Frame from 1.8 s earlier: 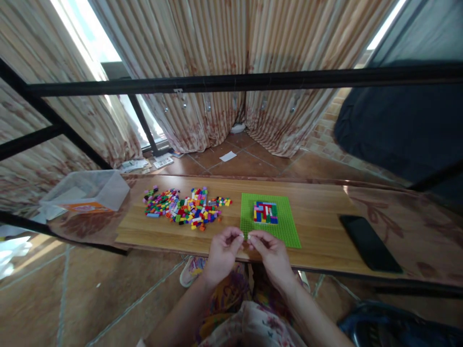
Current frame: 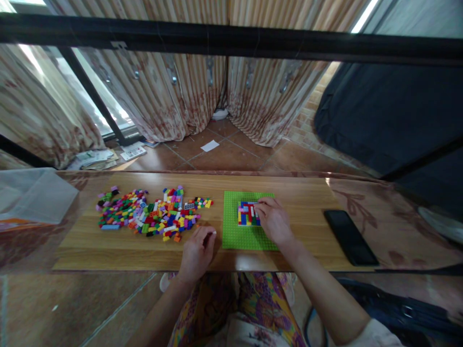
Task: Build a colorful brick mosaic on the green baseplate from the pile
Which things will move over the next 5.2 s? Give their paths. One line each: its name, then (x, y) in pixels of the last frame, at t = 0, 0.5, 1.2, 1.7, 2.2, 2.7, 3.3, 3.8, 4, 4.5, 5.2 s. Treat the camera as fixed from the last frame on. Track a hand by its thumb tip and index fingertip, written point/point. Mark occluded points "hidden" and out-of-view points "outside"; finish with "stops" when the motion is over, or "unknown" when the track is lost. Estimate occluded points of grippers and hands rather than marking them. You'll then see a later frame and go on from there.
small white brick: (214, 232) (214, 233) (214, 233) (214, 232) (217, 234) (248, 232) (259, 221) (257, 209) stops
left hand: (214, 235)/(216, 236) (214, 235)/(216, 236) (214, 235)/(216, 236) (215, 236)/(217, 236) (218, 235)/(218, 235) (250, 239)/(250, 236) (247, 239)/(250, 231) (213, 237)/(218, 234) (214, 238)/(219, 235) (214, 238)/(219, 237) (203, 253)/(208, 248)
right hand: (256, 207)/(251, 211) (256, 207)/(254, 205) (255, 206)/(255, 201) (253, 207)/(253, 202) (260, 219)/(255, 217) (251, 239)/(247, 235) (261, 222)/(257, 223) (258, 206)/(254, 209) (257, 206)/(254, 209) (255, 207)/(256, 207) (268, 211)/(268, 210)

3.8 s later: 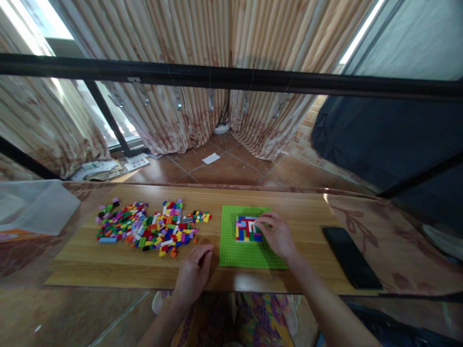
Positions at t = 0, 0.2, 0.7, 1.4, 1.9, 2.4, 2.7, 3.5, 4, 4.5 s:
tiny purple brick: hidden hidden hidden hidden hidden hidden (193, 235) (226, 265) (253, 224) (252, 223)
left hand: (210, 254)/(215, 251) (211, 255)/(216, 252) (211, 255)/(217, 253) (199, 270)/(205, 265) (166, 278)/(173, 271) (165, 275)/(172, 269) (165, 275)/(172, 269) (227, 266)/(229, 274) (199, 252)/(202, 248) (201, 255)/(204, 252)
right hand: (256, 222)/(253, 225) (256, 221)/(252, 225) (253, 223)/(255, 223) (266, 228)/(266, 227) (203, 250)/(201, 248) (193, 240)/(188, 239) (193, 238)/(187, 239) (227, 271)/(221, 272) (257, 224)/(252, 224) (257, 225)/(251, 224)

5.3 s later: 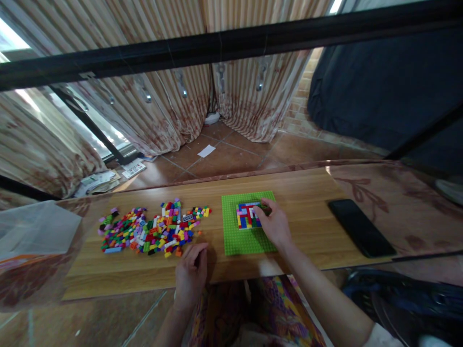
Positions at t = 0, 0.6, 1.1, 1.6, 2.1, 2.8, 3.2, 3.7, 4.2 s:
small dark blue brick: hidden hidden hidden hidden (190, 238) (244, 237) (266, 219) (255, 212) (255, 213)
left hand: (205, 251)/(209, 247) (205, 251)/(210, 247) (192, 257)/(198, 254) (194, 260)/(200, 257) (193, 261)/(199, 258) (193, 259)/(198, 255) stops
right hand: (256, 207)/(260, 200) (253, 206)/(256, 201) (252, 210)/(252, 205) (199, 235)/(195, 235) (192, 238)/(187, 238) (251, 239)/(248, 230) (267, 220)/(265, 218) (258, 212)/(253, 212) (258, 213)/(253, 214)

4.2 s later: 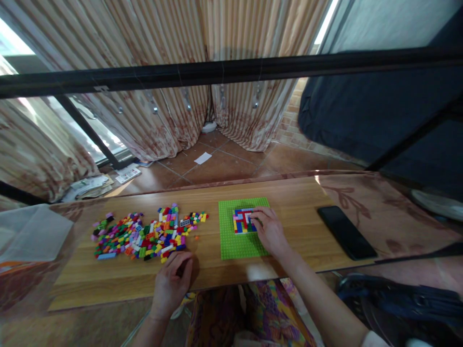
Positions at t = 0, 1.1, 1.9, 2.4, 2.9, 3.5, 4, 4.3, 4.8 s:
left hand: (192, 262)/(194, 257) (191, 261)/(194, 257) (192, 262)/(194, 257) (191, 262)/(194, 260) (189, 265)/(195, 263) (189, 267)/(195, 265) (190, 268)/(196, 267) stops
right hand: (253, 218)/(248, 219) (253, 218)/(248, 219) (257, 226)/(247, 219) (262, 233)/(252, 221) (244, 241)/(240, 231) (234, 228)/(237, 214) (189, 216)/(181, 211) (187, 208)/(172, 207) (178, 210)/(175, 216)

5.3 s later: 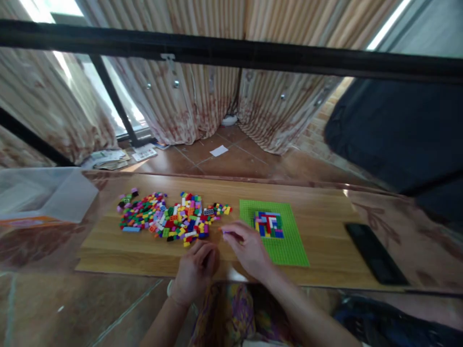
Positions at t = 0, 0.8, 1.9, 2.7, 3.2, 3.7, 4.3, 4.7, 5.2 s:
lilac square brick: (226, 235) (286, 230) (283, 228) (281, 225) (280, 225) (278, 225) (277, 224) (280, 227) (280, 227)
right hand: (225, 234)/(218, 230) (286, 230)/(283, 225) (284, 230)/(286, 220) (281, 226)/(283, 220) (279, 225)/(279, 223) (280, 226)/(278, 226) (281, 224)/(277, 229) (299, 232)/(291, 228) (247, 245)/(239, 244)

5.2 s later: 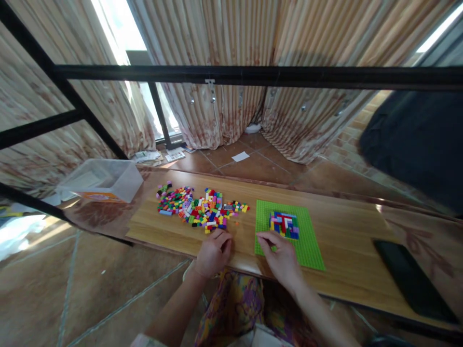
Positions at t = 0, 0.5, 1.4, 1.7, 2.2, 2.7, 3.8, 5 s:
red square brick: hidden (217, 195) (217, 195) (213, 194) (238, 220) (308, 234) (290, 228) (292, 229)
right hand: (261, 238)/(254, 237) (242, 227)/(237, 227) (213, 194)/(214, 189) (209, 195)/(209, 195) (236, 224)/(232, 215) (310, 238)/(305, 228) (295, 234)/(287, 227) (300, 245)/(295, 231)

